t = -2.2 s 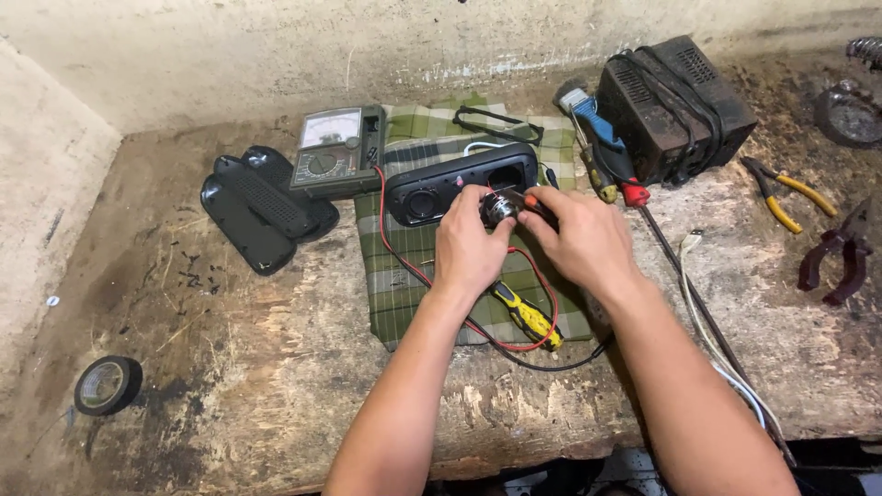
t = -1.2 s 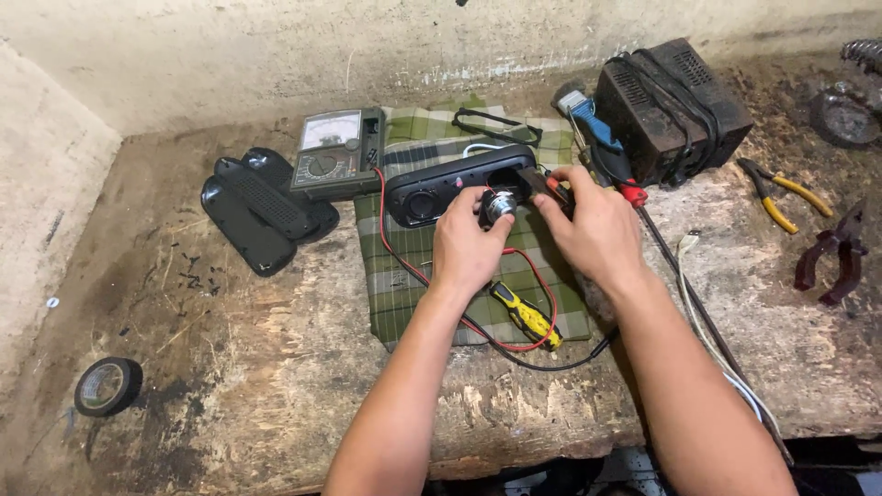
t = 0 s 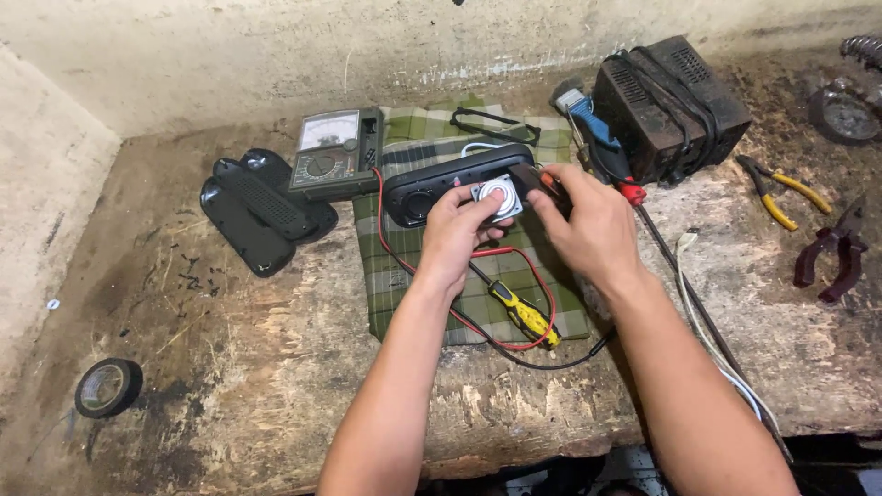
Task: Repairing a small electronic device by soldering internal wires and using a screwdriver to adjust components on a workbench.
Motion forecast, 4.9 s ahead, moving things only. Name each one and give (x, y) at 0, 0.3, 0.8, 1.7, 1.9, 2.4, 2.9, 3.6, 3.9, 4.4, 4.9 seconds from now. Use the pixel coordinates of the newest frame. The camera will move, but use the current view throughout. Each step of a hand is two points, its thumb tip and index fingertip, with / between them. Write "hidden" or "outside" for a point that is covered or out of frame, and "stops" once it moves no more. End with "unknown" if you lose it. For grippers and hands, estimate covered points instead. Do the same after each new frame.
small round speaker driver: (499, 198) (497, 199) (499, 196) (495, 207) (495, 208) (495, 209) (495, 208) (496, 209) (496, 208) (510, 213) (520, 175)
orange and black utility knife: (553, 189) (547, 194) (549, 192) (541, 194) (535, 197) (534, 201) (536, 200) (536, 203) (535, 202) (646, 236) (620, 235)
left hand: (501, 193)/(490, 190) (499, 190)/(489, 189) (482, 190)/(487, 184) (508, 216)/(490, 191) (507, 219)/(489, 191) (507, 222)/(491, 192) (504, 221)/(489, 193) (507, 221)/(491, 192) (507, 221)/(492, 194) (510, 190)/(495, 199) (469, 172)/(460, 183)
right hand: (536, 198)/(543, 172) (529, 205)/(531, 180) (532, 200)/(533, 173) (536, 206)/(533, 182) (530, 210)/(528, 186) (529, 214)/(526, 190) (531, 213)/(528, 189) (529, 215)/(526, 190) (528, 216)/(524, 191) (562, 193)/(562, 154) (542, 181)/(537, 170)

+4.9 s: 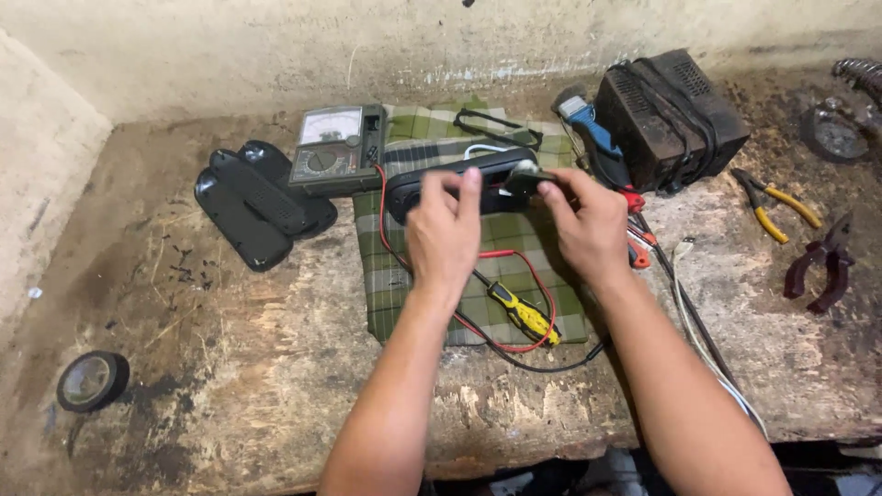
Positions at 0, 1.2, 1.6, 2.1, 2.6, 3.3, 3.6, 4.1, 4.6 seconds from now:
small round speaker driver: (524, 179) (503, 188) (505, 186) (507, 177) (501, 192) stops
left hand: (475, 174)/(464, 185) (493, 217)/(476, 150) (489, 208)/(496, 167) (482, 212)/(493, 158) (483, 191)/(470, 153) (482, 192)/(472, 158) (482, 188)/(471, 161) (483, 191)/(470, 159) (482, 203)/(453, 149)
right hand: (545, 186)/(541, 174) (516, 177)/(526, 171) (517, 180)/(527, 165) (511, 195)/(521, 154) (518, 178)/(524, 145) (516, 176)/(524, 149) (514, 180)/(522, 150) (510, 208)/(515, 145) (512, 213)/(530, 142)

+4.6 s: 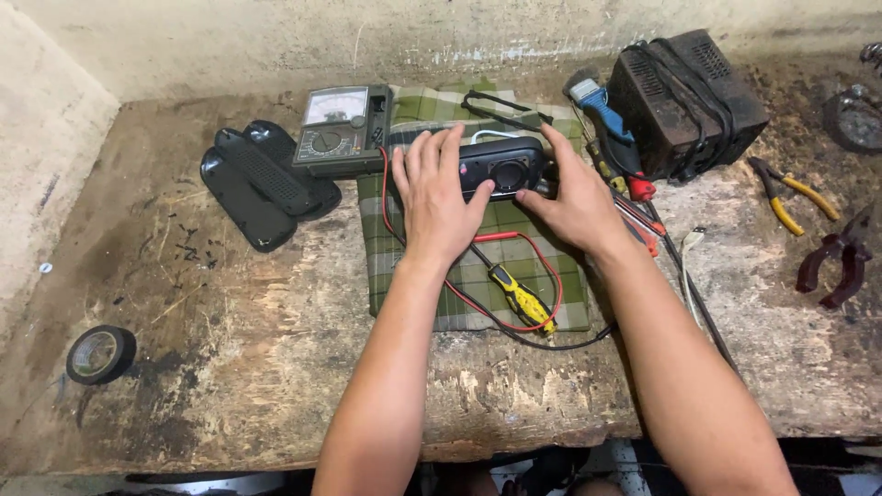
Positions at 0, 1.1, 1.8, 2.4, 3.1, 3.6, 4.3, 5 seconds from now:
left hand: (489, 186)/(461, 129) (492, 174)/(474, 135) (483, 168)/(477, 140) (187, 262)/(193, 258) (203, 253)/(197, 257) (509, 169)/(511, 171) (524, 172)/(522, 177) (496, 200)/(485, 132)
right hand: (519, 196)/(541, 123) (614, 182)/(619, 168) (584, 193)/(592, 163) (592, 193)/(586, 180) (588, 197)/(590, 184) (522, 184)/(519, 167) (532, 173)/(531, 174) (533, 160)/(536, 156)

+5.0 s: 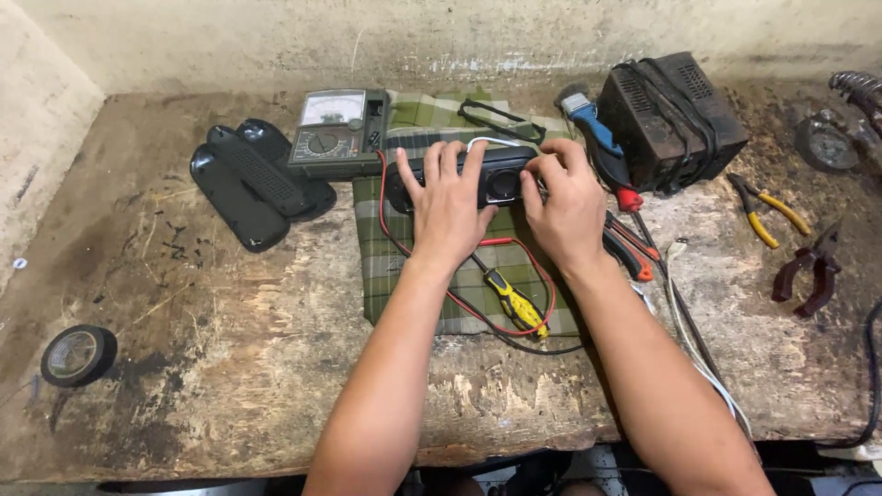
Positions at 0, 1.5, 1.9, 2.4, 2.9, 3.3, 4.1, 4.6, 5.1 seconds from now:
yellow and black screwdriver: (514, 300) (514, 300) (514, 300) (514, 300) (525, 312) (566, 224) (547, 279) stops
left hand: (490, 211)/(482, 145) (489, 212)/(483, 146) (488, 211)/(480, 147) (489, 211)/(481, 145) (496, 196)/(479, 141) (492, 178)/(479, 142) stops
right hand: (528, 173)/(531, 170) (521, 172)/(527, 172) (520, 172)/(527, 170) (526, 172)/(533, 164) (502, 297)/(505, 271) (575, 183)/(578, 144) (530, 213)/(530, 228) stops

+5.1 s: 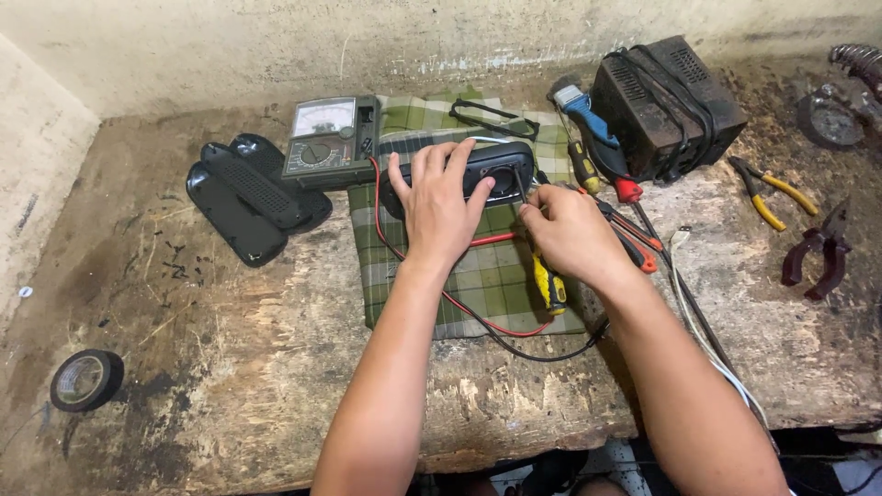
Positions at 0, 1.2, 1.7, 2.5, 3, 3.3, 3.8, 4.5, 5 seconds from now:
yellow and black screwdriver: (547, 276) (554, 260) (556, 260) (547, 268) (545, 277) (541, 278) (544, 280) (572, 237) (565, 246)
left hand: (489, 180)/(470, 143) (487, 182)/(474, 148) (489, 184)/(476, 150) (488, 189)/(475, 151) (483, 205)/(477, 155) (483, 206)/(478, 158) (484, 207)/(479, 160) (485, 204)/(472, 152) (487, 205)/(471, 151)
right hand: (528, 208)/(528, 222) (525, 182)/(514, 199) (526, 176)/(514, 194) (518, 184)/(509, 197) (520, 183)/(509, 198) (520, 186)/(509, 198) (524, 185)/(512, 195) (548, 237)/(574, 194) (553, 253)/(552, 220)

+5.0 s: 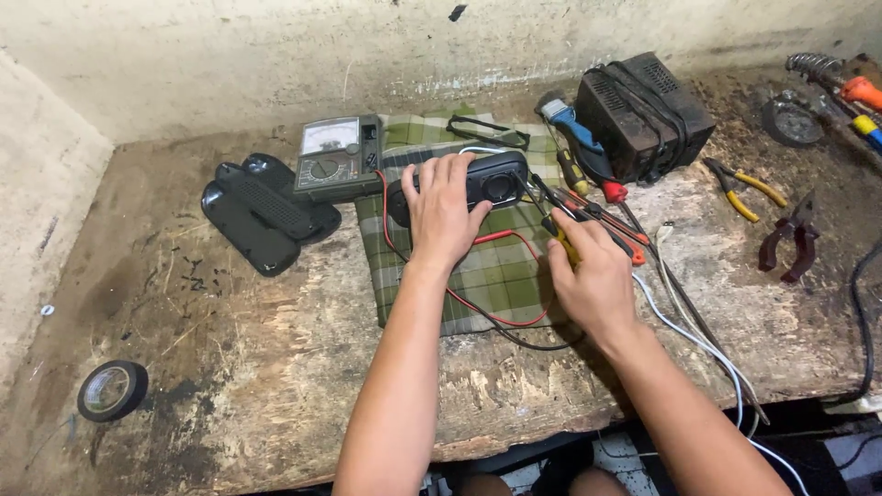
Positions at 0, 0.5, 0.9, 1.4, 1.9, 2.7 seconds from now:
right hand: (551, 246)/(548, 216) (547, 247)/(545, 218) (552, 246)/(550, 216) (549, 248)/(548, 217) (545, 253)/(543, 223) (556, 217)/(540, 221)

